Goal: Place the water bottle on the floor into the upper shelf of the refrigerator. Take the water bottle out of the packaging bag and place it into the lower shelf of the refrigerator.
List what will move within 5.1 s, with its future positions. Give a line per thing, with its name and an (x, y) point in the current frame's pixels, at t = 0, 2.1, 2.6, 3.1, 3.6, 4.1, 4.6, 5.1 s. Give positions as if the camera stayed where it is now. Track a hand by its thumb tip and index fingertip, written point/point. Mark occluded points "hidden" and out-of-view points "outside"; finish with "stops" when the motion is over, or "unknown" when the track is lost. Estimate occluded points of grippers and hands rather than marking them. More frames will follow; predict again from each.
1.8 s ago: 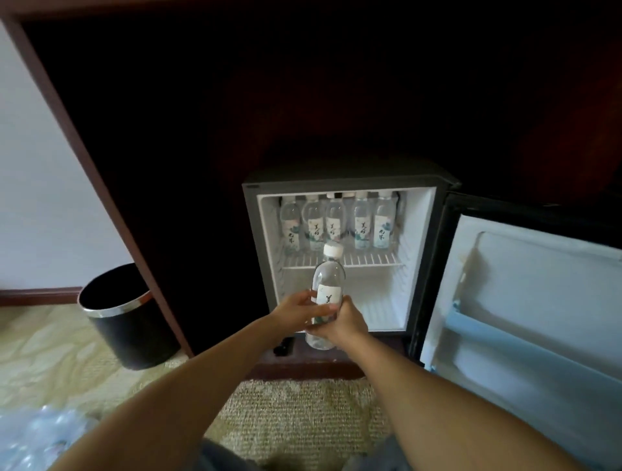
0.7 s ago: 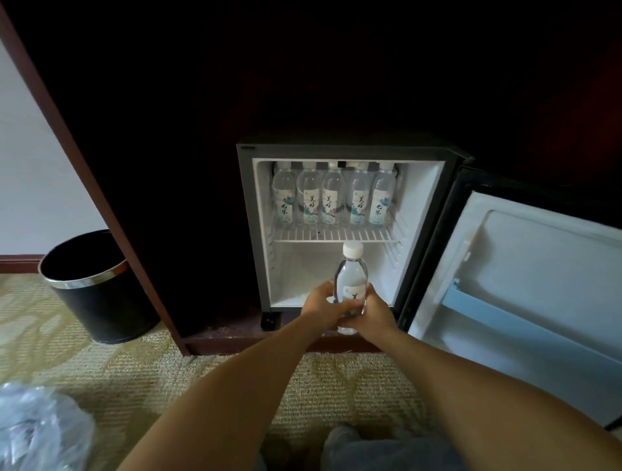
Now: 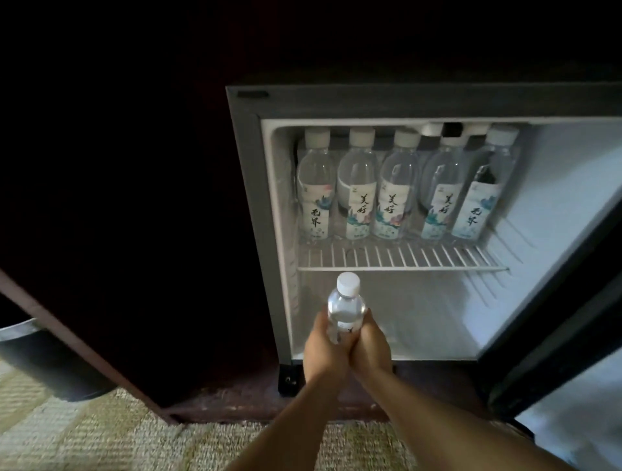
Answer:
clear water bottle with white cap: (345, 316) hidden (314, 270) (314, 270) (314, 270) hidden hidden hidden

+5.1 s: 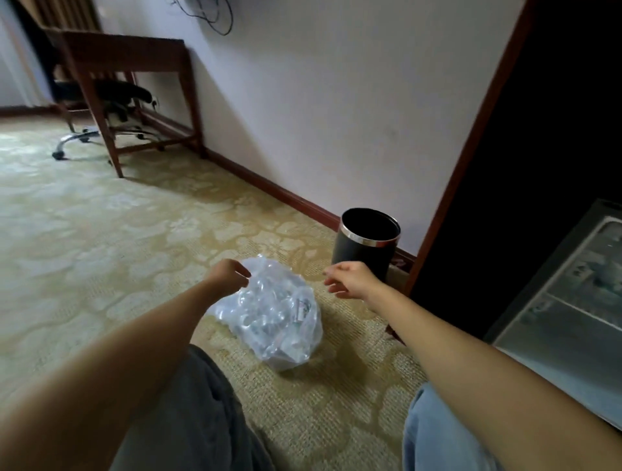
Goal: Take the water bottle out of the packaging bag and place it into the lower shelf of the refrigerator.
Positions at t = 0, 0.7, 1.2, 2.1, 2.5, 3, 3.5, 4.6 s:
left hand: (243, 285)/(246, 280) (256, 319)/(274, 309) (295, 322)/(295, 291) (302, 335)/(287, 306) (300, 342)/(285, 310) (302, 345)/(287, 309) (302, 341)/(287, 306) (299, 346)/(289, 310)
right hand: (325, 270)/(323, 276) (306, 303)/(304, 306) (294, 309)/(294, 299) (295, 331)/(306, 305) (290, 336)/(309, 307) (292, 335)/(310, 310) (288, 330)/(308, 321) (285, 329)/(297, 327)

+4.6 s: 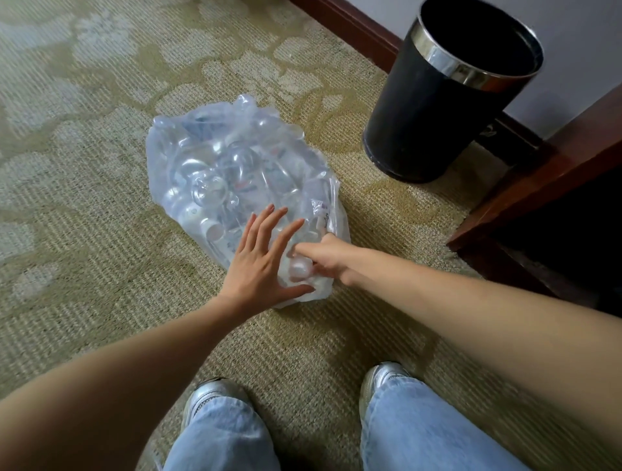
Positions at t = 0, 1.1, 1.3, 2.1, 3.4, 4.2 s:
clear water bottle with white cap: (313, 233) (327, 228) (335, 227) (348, 218) (401, 184) outside
left hand: (315, 282)/(297, 216) (334, 268)/(317, 191) (335, 265)/(324, 190) (361, 238)/(338, 211) (441, 114)/(399, 172) unknown
right hand: (289, 251)/(310, 240) (312, 242)/(326, 228) (330, 244)/(335, 246) (371, 171)/(371, 193) (439, 170)/(373, 177) unknown

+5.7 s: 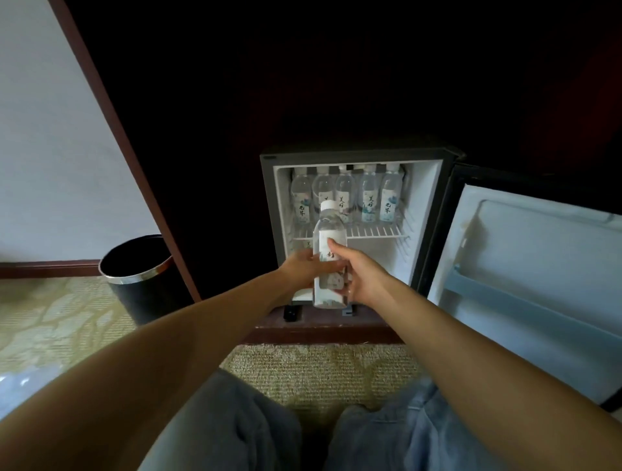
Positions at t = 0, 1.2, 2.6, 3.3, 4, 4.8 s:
clear water bottle with white cap: (329, 255) (316, 260) (323, 242) stops
left hand: (344, 265)/(335, 262) (323, 278)/(314, 265) (326, 274)/(319, 255) (318, 291)/(319, 277) (268, 259)/(270, 258) (149, 303)/(153, 299)
right hand: (322, 243)/(319, 255) (316, 276)/(322, 259) (322, 257)/(329, 254) (329, 286)/(336, 275) (299, 259)/(299, 259) (215, 277)/(215, 281)

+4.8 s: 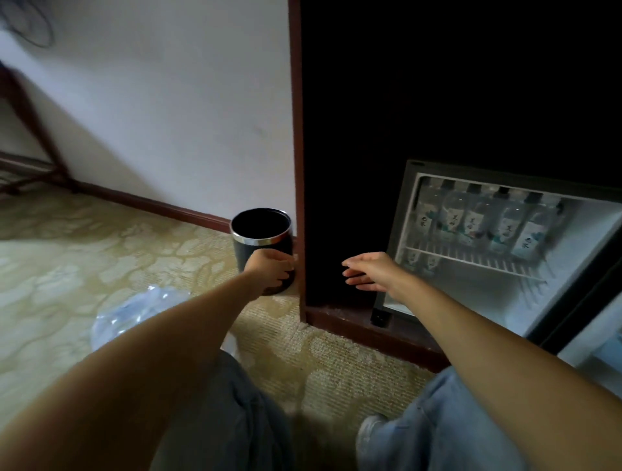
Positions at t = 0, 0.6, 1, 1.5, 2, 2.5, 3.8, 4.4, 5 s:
clear water bottle with white cap: hidden hidden hidden hidden hidden hidden (225, 323) (218, 297) (203, 311)
left hand: (289, 268)/(294, 266) (120, 347)/(127, 337) (128, 358)/(148, 339) (188, 366)/(196, 320) (191, 372)/(194, 342) (191, 383)/(192, 352) (230, 332)/(217, 328) (222, 295)/(211, 290) (194, 278)/(196, 299)
right hand: (346, 263)/(342, 266) (209, 307)/(215, 309) (187, 323)/(190, 330) (198, 344)/(196, 351) (189, 364)/(203, 360) (203, 376)/(216, 370) (230, 300)/(236, 317) (246, 299)/(232, 312) (200, 299)/(194, 317)

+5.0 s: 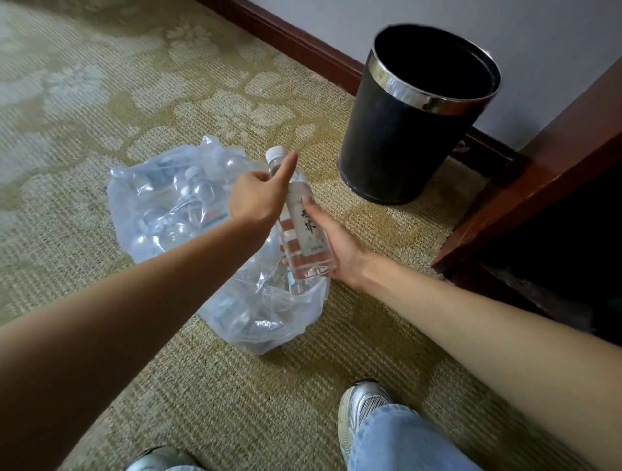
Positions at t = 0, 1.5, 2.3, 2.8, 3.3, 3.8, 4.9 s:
clear water bottle with white cap: (301, 221) hidden hidden outside outside outside outside

